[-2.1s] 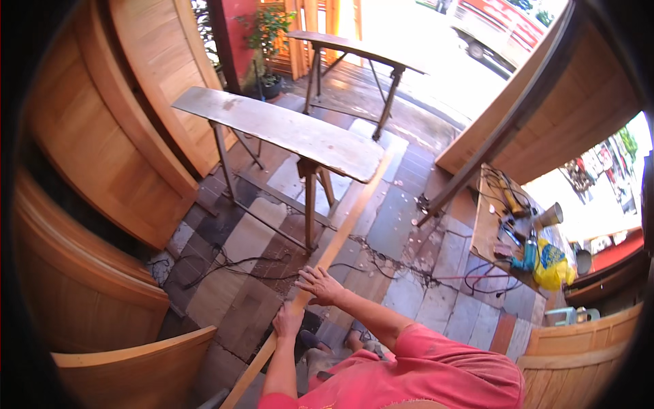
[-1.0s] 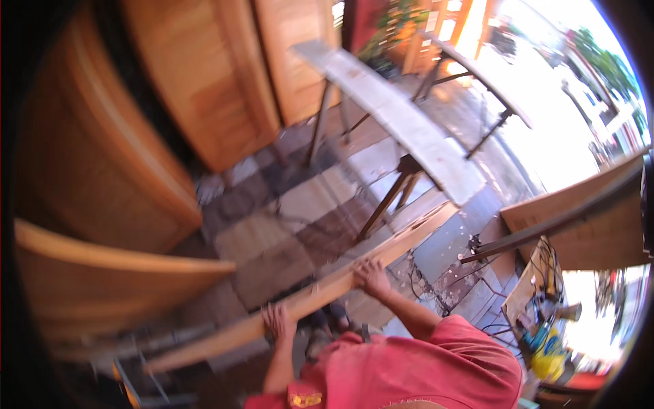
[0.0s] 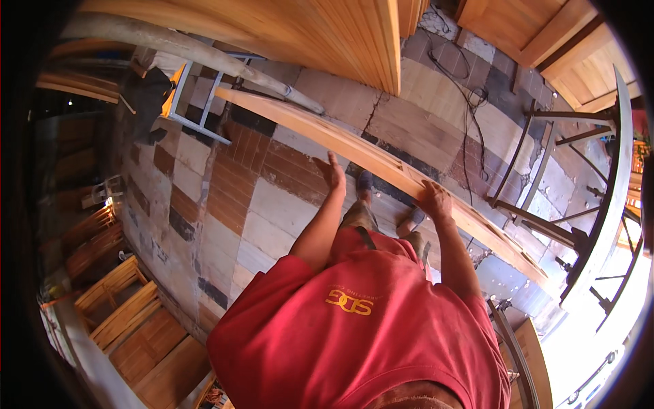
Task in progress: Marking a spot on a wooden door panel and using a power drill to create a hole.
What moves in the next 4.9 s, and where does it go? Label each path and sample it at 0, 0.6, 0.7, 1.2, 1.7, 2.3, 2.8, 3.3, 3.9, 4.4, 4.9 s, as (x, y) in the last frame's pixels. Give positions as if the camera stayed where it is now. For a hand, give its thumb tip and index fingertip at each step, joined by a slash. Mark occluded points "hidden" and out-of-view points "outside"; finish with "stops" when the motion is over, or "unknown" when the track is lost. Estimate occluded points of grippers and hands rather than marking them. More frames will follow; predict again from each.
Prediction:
wooden panel door: (386, 168) (377, 149) (388, 155) (391, 157) (373, 161) (367, 153) (369, 148) (393, 163) (416, 179) (461, 206) (486, 219)
left hand: (329, 149)/(312, 155) (337, 125)/(325, 126) (335, 125)/(330, 128) (309, 129)/(333, 129) (299, 130)/(315, 130) (296, 131)/(309, 130) (302, 118)/(313, 122) (301, 110)/(313, 116) (325, 116)/(342, 122) (383, 132)/(384, 133) (389, 166)/(403, 155)
right hand: (415, 200)/(424, 178) (427, 193)/(434, 173) (423, 194)/(433, 176) (422, 161)/(425, 178) (413, 186)/(423, 194) (415, 182)/(421, 189) (418, 178)/(428, 175) (409, 197)/(434, 191) (387, 241)/(402, 242) (405, 278)/(413, 278) (407, 314)/(407, 317)

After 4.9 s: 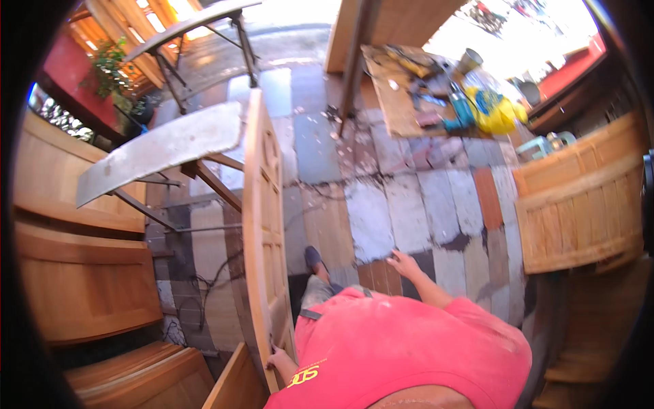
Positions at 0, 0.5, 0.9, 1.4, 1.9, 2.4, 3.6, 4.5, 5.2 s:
wooden panel door: (266, 240) (265, 223) (265, 209) (263, 197) (261, 201) (260, 201) (263, 213) (252, 242) (255, 247)
yellow pencil: hidden hidden hidden hidden (360, 116) (382, 241) (411, 279) (374, 322) (376, 340)
left hand: (283, 356)/(270, 349) (269, 324)/(265, 323) (263, 290)/(259, 293) (260, 277)/(258, 279) (273, 263)/(273, 271) (274, 269)/(275, 281) (272, 308)/(266, 303) (272, 329)/(270, 314) (277, 351)/(267, 339)
right hand: (387, 261)/(394, 250) (408, 128)/(414, 116) (404, 98)/(406, 87) (400, 99)/(399, 96) (360, 118)/(361, 115) (378, 242)/(382, 247) (404, 277)/(404, 279) (365, 321)/(365, 321) (362, 340)/(362, 337)

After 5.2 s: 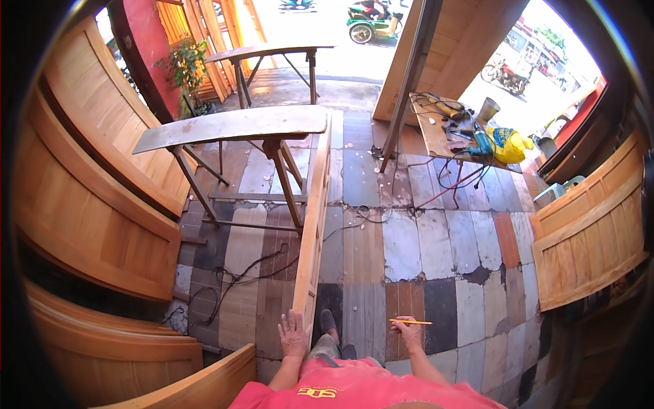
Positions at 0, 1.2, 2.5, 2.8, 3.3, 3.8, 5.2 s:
wooden panel door: (314, 220) (306, 246) (305, 254) (305, 250) (304, 251) (310, 252) (301, 274)
yellow pencil: (411, 322) (365, 343) (387, 361) (383, 357) (380, 355) (385, 357) (367, 351)
left hand: (305, 331)/(299, 313) (303, 356)/(286, 339) stops
right hand: (397, 320)/(397, 319) (347, 344)/(347, 342) (369, 359)/(370, 357) (366, 355)/(366, 354) (361, 354)/(362, 352) (366, 354)/(367, 352) (347, 349)/(348, 344)

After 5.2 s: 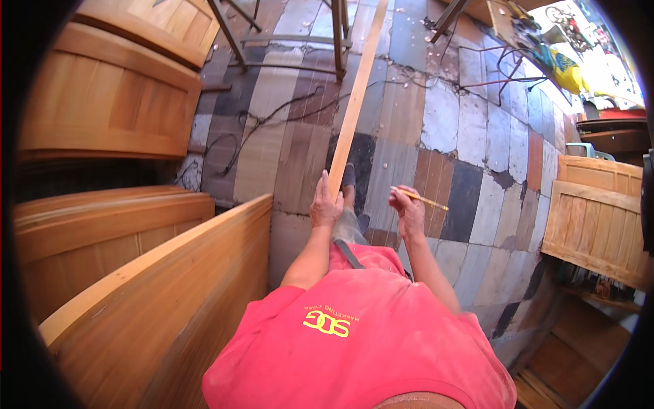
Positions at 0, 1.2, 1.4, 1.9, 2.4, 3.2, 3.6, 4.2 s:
wooden panel door: (357, 97) (349, 116) (349, 116) (349, 113) (349, 113) (349, 111) (350, 109) (361, 81)
yellow pencil: (420, 198) (379, 139) (379, 139) (378, 139) (377, 141) (377, 137) (377, 136) (387, 135)
right hand: (398, 192)/(399, 186) (365, 136)/(368, 135) (364, 137)/(367, 136) (363, 136)/(366, 135) (361, 137)/(365, 137) (361, 135)/(364, 135) (360, 135)/(364, 135) (373, 130)/(376, 131)

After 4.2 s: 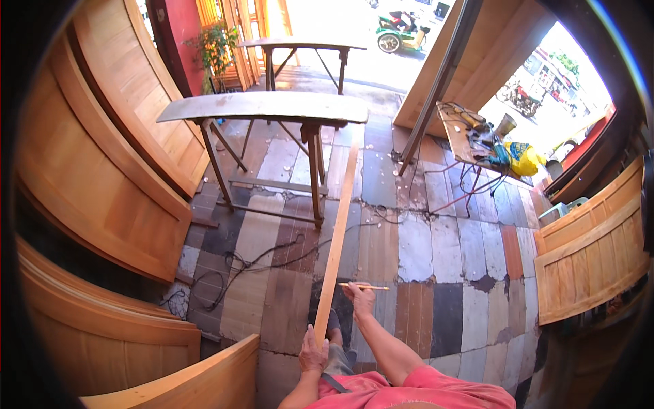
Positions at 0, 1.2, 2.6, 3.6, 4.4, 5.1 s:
wooden panel door: (337, 240) (340, 225) (338, 240) (321, 318) stops
yellow pencil: (364, 286) (380, 263) (344, 234) (299, 286) stops
left hand: (326, 342)/(309, 326) (305, 337)/(305, 341) (292, 360)/(284, 376) (300, 377)/(315, 394) stops
right hand: (351, 284)/(353, 284) (369, 264)/(369, 264) (333, 240)/(333, 243) (313, 292)/(313, 290) stops

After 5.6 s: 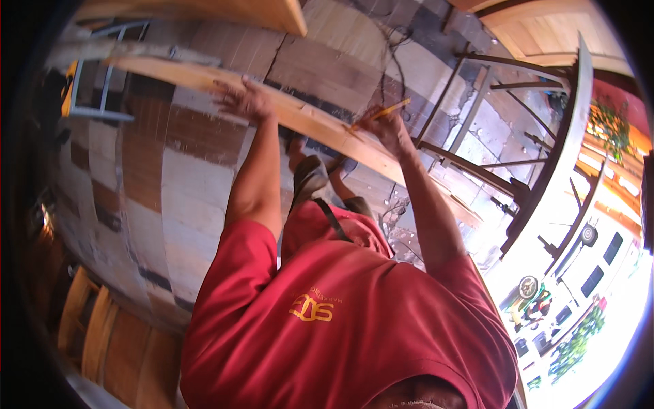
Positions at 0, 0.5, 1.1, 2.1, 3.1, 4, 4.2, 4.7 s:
wooden panel door: (312, 123) (384, 160) (408, 175) (413, 180) (394, 172) stops
yellow pencil: (380, 113) (396, 211) (330, 238) (242, 240) (225, 243) (229, 250) stops
left hand: (244, 78)/(213, 85) (290, 82)/(286, 62) (303, 90)/(299, 85) (308, 91)/(291, 91) (310, 90)/(296, 87) stops
right hand: (362, 126)/(365, 125) (388, 202)/(384, 202) (330, 226)/(328, 224) (248, 230)/(248, 231) (231, 235)/(231, 236) (237, 243)/(236, 244) stops

